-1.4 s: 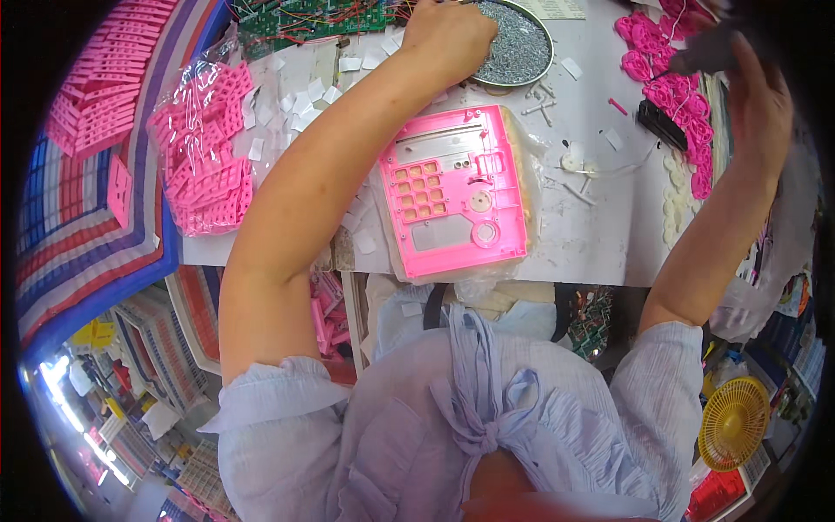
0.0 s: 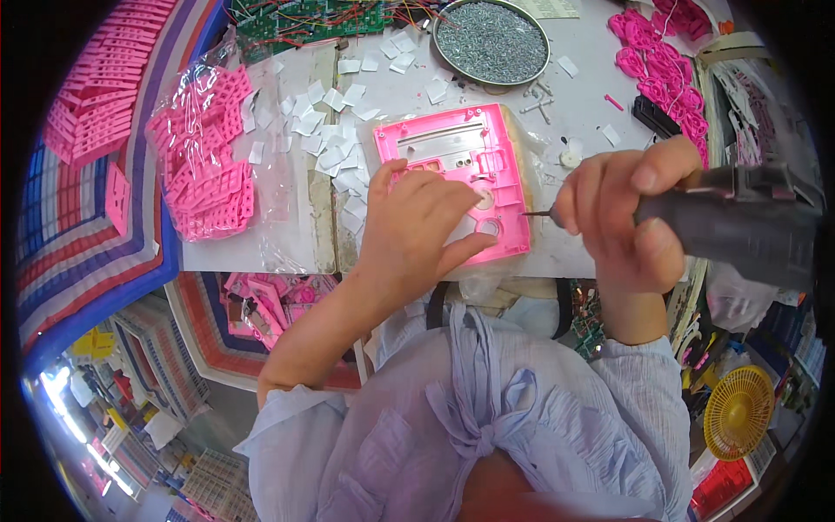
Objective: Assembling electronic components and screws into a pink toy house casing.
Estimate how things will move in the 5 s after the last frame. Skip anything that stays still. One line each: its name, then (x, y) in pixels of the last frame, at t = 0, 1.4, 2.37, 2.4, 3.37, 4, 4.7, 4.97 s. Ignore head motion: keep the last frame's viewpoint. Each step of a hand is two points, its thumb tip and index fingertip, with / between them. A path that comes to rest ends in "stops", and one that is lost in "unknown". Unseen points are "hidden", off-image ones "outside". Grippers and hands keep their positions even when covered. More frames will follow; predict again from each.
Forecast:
dark gray electric screwdriver: (711, 224) (726, 143) hidden hidden (735, 59) hidden hidden hidden
clear plastic bag for pink keypads: (209, 150) (209, 150) (209, 150) (209, 150) (209, 150) (206, 173) (224, 141) (162, 108)
left hand: (484, 241)/(478, 205) (453, 342)/(476, 304) outside outside (226, 234)/(225, 195) (142, 185)/(142, 201) (167, 150)/(177, 158) (125, 89)/(134, 102)
right hand: (648, 245)/(637, 168) (584, 158)/(565, 89) (721, 83)/(703, 57) (721, 83)/(702, 56) (723, 78)/(718, 51) (663, 122)/(675, 86) (619, 140)/(613, 129) (614, 146)/(607, 135)

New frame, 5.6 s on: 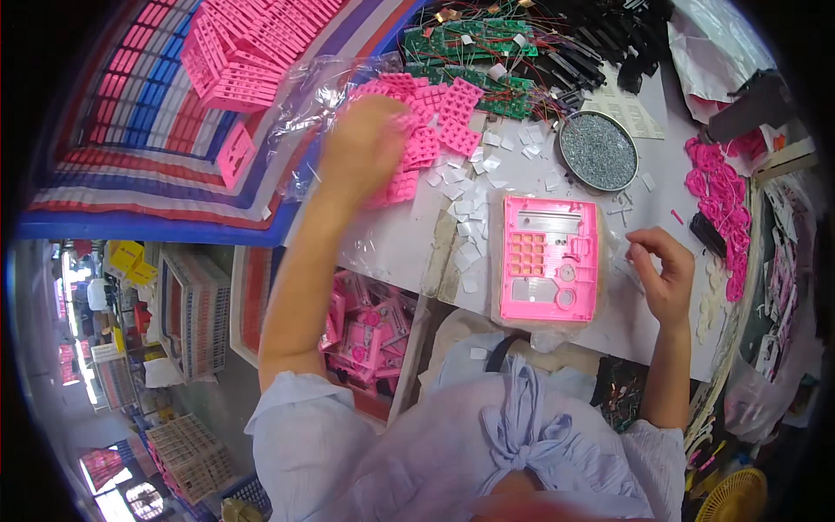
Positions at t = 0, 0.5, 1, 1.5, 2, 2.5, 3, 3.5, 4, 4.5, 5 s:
pink button keypad: hidden (475, 151) (534, 301) (522, 258) stops
brown-backed circuit board with wires: hidden hidden hidden hidden hidden hidden (531, 176) (498, 230) (482, 240) (474, 233) (485, 240)
left hand: (393, 127)/(394, 106) (450, 144)/(464, 146) (494, 255)/(499, 247) (480, 258)/(483, 245) (411, 61)/(402, 54) (422, 72)/(403, 66) (522, 209)/(522, 197) (501, 251)/(511, 228) (484, 252)/(506, 222) (472, 251)/(494, 230) (491, 267)/(503, 239)
right hand: (636, 247)/(631, 239) (596, 249)/(596, 225) (542, 295)/(540, 279) (527, 259)/(527, 222) (508, 332)/(512, 253) (508, 331)/(509, 253) (552, 213)/(543, 178) (575, 207)/(552, 196) (562, 221)/(553, 213) (553, 244)/(540, 228) (613, 249)/(606, 250)

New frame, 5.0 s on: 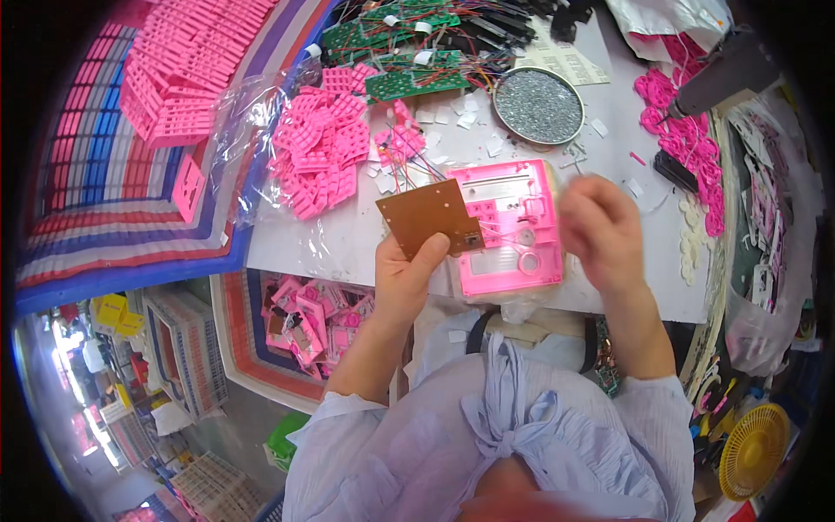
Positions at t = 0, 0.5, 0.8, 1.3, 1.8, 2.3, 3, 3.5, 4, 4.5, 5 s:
dark gray electric screwdriver: (720, 78) (720, 78) (720, 78) (720, 78) (720, 78) (720, 78) (667, 56) (659, 66) (663, 202) (618, 228) (582, 157)
brown-backed circuit board with wires: (429, 221) (563, 362) (523, 308) (486, 226) (483, 225) (479, 218) (481, 225) stops
left hand: (440, 247)/(448, 216) (532, 370)/(549, 353) (516, 340)/(528, 312) (457, 323)/(456, 286) (450, 269)/(446, 257) (473, 288)/(477, 248) (537, 119)/(531, 113) (538, 85)/(526, 87) (525, 260)/(521, 249) (515, 273)/(508, 262) (487, 257)/(482, 249)
right hand: (567, 203)/(560, 206) (626, 353)/(622, 287) (535, 311)/(514, 278) (485, 227)/(475, 197) (481, 222)/(474, 191) (492, 246)/(479, 206) (671, 37)/(658, 13) (622, 67)/(614, 39) (642, 242)/(639, 174) (574, 276)/(586, 219) (513, 183)/(519, 159)

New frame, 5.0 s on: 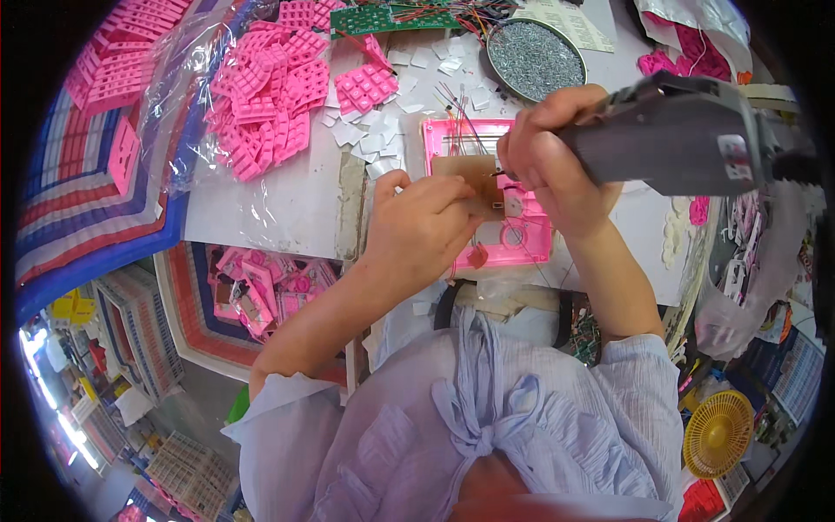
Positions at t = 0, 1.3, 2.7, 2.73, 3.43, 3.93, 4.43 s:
dark gray electric screwdriver: (646, 141) (646, 189) (648, 177) (641, 168) (567, 101) (705, 66) (705, 66)
left hand: (468, 223)/(463, 215) (510, 58)/(504, 59) (453, 211)/(443, 206) (452, 206)/(441, 201) (485, 273)/(474, 259) (454, 234)/(454, 226) (454, 220)/(454, 212)
right hand: (526, 145)/(539, 118) (515, 204)/(523, 160) (496, 198)/(494, 143) (489, 187)/(490, 136) (431, 144)/(441, 116) (479, 209)/(448, 176) (477, 203)/(473, 198)

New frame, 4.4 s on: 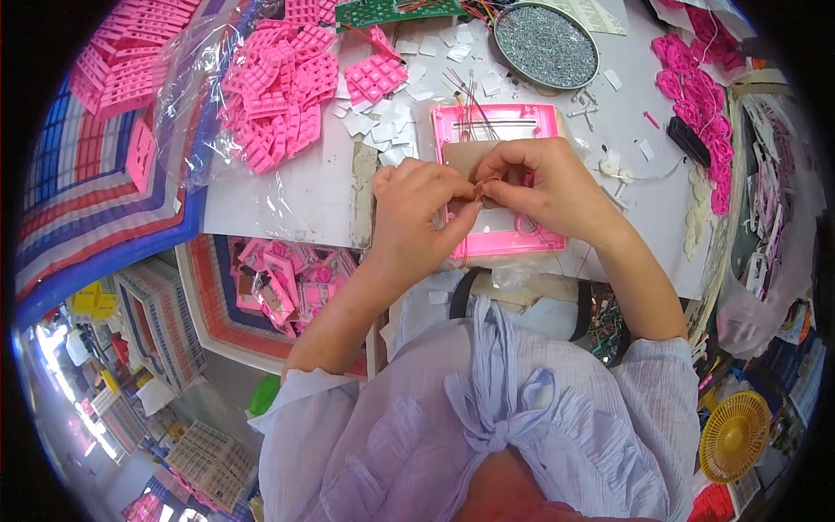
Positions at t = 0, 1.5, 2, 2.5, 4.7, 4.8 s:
left hand: (469, 206)/(468, 198) (476, 202)/(474, 202) (469, 196)/(469, 188) (475, 223)/(481, 207) (508, 244)/(517, 221) (505, 251)/(516, 230)
right hand: (491, 189)/(487, 184) (495, 205)/(494, 186) (495, 221)/(491, 211) (497, 245)/(492, 229) (553, 240)/(552, 217) (554, 248)/(555, 227)

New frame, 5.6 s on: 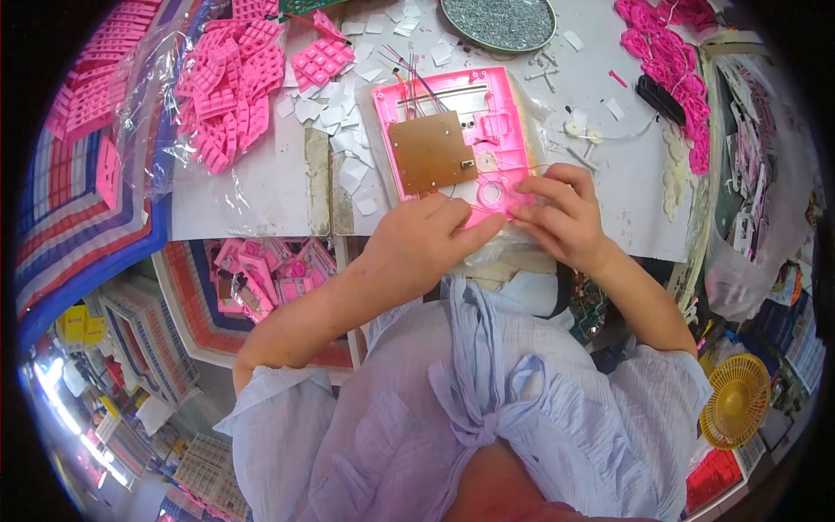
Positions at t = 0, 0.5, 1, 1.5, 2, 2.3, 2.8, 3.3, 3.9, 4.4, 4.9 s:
left hand: (455, 244)/(492, 222) (471, 244)/(507, 218) (421, 95)/(409, 70) (435, 92)/(440, 77) (428, 101)/(436, 81) (429, 100)/(431, 85) (436, 107)/(436, 93) (456, 127)/(462, 125) (445, 106)/(436, 102) (454, 98)/(449, 94) (454, 101)/(450, 95)
right hand: (521, 218)/(519, 205) (511, 170)/(495, 147) (448, 93)/(461, 93) (468, 116)/(453, 91) (481, 110)/(475, 96) (472, 114)/(467, 101) (486, 159)/(484, 147) (486, 161)/(493, 154) (492, 142)/(484, 127) (482, 129)/(477, 119) (507, 146)/(480, 134)

